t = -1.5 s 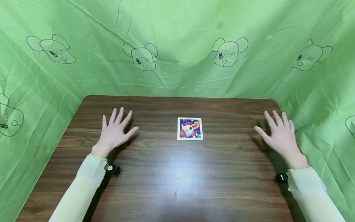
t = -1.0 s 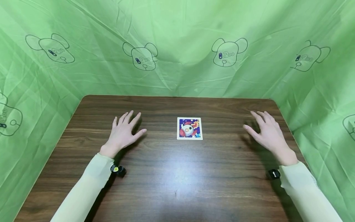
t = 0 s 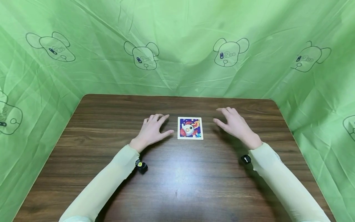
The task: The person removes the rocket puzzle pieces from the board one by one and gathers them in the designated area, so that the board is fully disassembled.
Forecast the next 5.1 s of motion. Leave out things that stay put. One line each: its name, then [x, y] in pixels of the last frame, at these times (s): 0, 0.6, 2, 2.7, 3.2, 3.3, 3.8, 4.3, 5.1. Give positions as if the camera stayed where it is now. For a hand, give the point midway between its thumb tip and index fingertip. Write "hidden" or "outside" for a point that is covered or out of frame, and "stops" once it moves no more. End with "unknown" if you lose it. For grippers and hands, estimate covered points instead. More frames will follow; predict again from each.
left hand: [170, 123] [179, 125] [181, 127] [180, 127] [180, 125] [180, 125] stops
right hand: [216, 115] [197, 119] [183, 122] stops

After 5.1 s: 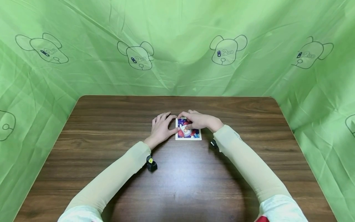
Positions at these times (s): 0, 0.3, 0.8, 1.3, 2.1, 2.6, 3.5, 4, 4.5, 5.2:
purple corner puzzle piece: [181, 122] [181, 122] [181, 122] [182, 122] [189, 118] [202, 118] [215, 122] stops
right hand: [181, 124] [181, 123] [181, 123] [180, 121] [190, 118] [204, 118] [217, 122] stops

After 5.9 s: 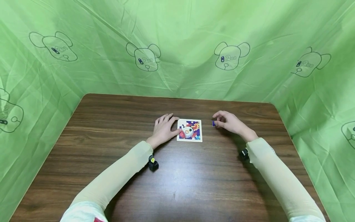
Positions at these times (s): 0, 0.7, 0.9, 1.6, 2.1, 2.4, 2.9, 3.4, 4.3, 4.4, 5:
right hand: [214, 120] [196, 121] [192, 123] [189, 125] [189, 124] [189, 124] [189, 123] [189, 123] [188, 125] [188, 125] [188, 122]

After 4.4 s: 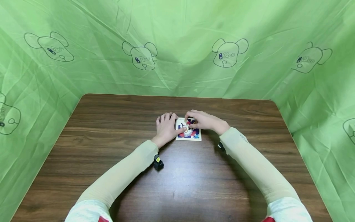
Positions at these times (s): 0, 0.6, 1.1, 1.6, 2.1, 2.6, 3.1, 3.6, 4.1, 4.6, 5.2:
purple and red puzzle piece: [190, 121] [190, 121] [190, 121] [194, 117] [209, 117] [222, 119] [228, 122] stops
right hand: [187, 124] [186, 121] [187, 122] [194, 118] [209, 118] [222, 120] [228, 123] stops

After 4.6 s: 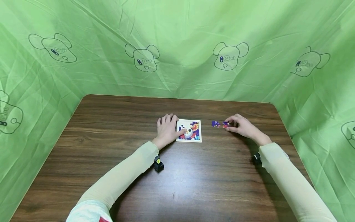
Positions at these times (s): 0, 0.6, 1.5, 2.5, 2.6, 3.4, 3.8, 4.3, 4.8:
right hand: [226, 126] [226, 125] [196, 125] [190, 130] [190, 130] [191, 130] [191, 129] [192, 126] [193, 127]

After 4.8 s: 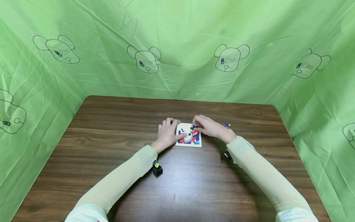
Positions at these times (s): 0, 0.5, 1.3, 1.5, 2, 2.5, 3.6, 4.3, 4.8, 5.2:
right hand: [194, 128] [193, 128] [195, 128] [195, 128] [195, 130] [196, 127] [194, 126] [194, 128] [195, 128] [201, 125]

